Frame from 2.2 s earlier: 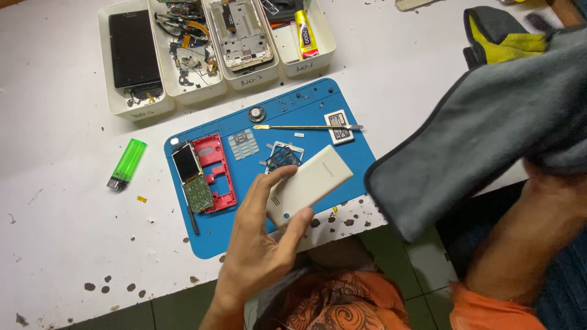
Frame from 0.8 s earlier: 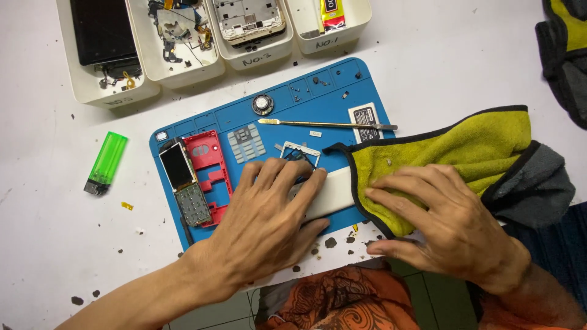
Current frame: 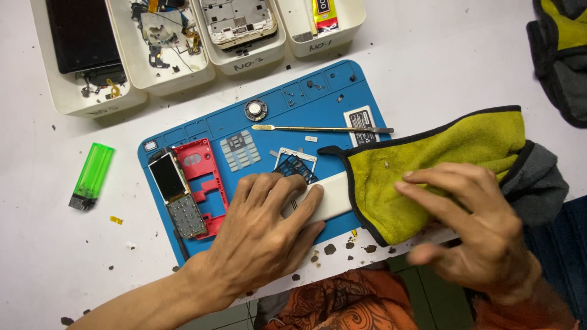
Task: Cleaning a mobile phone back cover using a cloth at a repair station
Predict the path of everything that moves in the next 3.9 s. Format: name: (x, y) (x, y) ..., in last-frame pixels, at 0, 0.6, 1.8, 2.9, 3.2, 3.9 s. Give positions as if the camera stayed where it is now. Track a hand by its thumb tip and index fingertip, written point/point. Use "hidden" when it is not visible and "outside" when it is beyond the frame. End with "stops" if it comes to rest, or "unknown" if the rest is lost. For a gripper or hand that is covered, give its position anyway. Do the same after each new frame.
yellow and gray cleaning cloth: (449, 170) (447, 170) (431, 181) (444, 173) stops
right hand: (414, 266)/(402, 184) (391, 171)/(395, 160) (427, 90)/(403, 65) (357, 207)/(352, 176) (362, 212)/(360, 193) (358, 215)/(354, 182)

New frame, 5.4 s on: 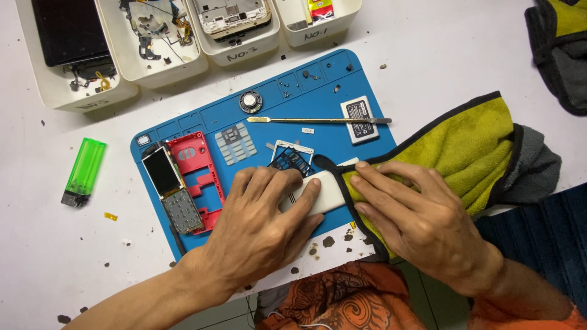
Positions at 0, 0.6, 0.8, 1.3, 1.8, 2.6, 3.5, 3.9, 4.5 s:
white phone back cover: (324, 192) (322, 193) (320, 195) (320, 195) (319, 196) (322, 192) (323, 191) (330, 187) (362, 189)
yellow and gray cleaning cloth: (448, 165) (443, 161) (436, 163) (439, 162) (439, 162) (445, 159) (448, 160) (479, 156) (500, 159)
left hand: (322, 214)/(314, 184) (322, 212)/(312, 183) (322, 213)/(314, 182) (322, 214)/(313, 183) (321, 213)/(314, 181) (322, 214)/(311, 184) (321, 215)/(312, 183) (325, 214)/(308, 183) (393, 239)/(355, 199)
right hand: (357, 201)/(352, 178) (352, 202)/(343, 167) (343, 202)/(330, 175) (345, 202)/(332, 170) (343, 204)/(329, 170) (359, 201)/(354, 185) (363, 204)/(357, 190) (440, 170)/(441, 155) (410, 194)/(406, 179)

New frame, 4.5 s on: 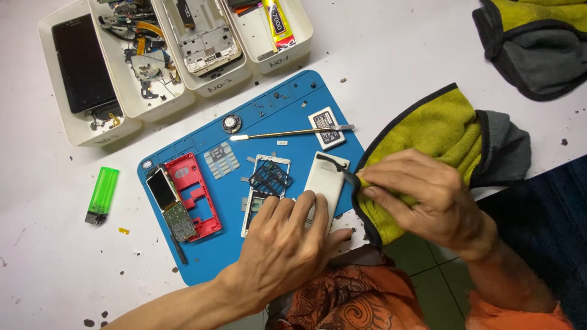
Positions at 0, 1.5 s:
yellow and gray cleaning cloth: (436, 151) (410, 158)
left hand: (353, 233)/(320, 199) (298, 228)/(301, 218)
right hand: (365, 190)/(359, 176) (333, 249)/(332, 205)

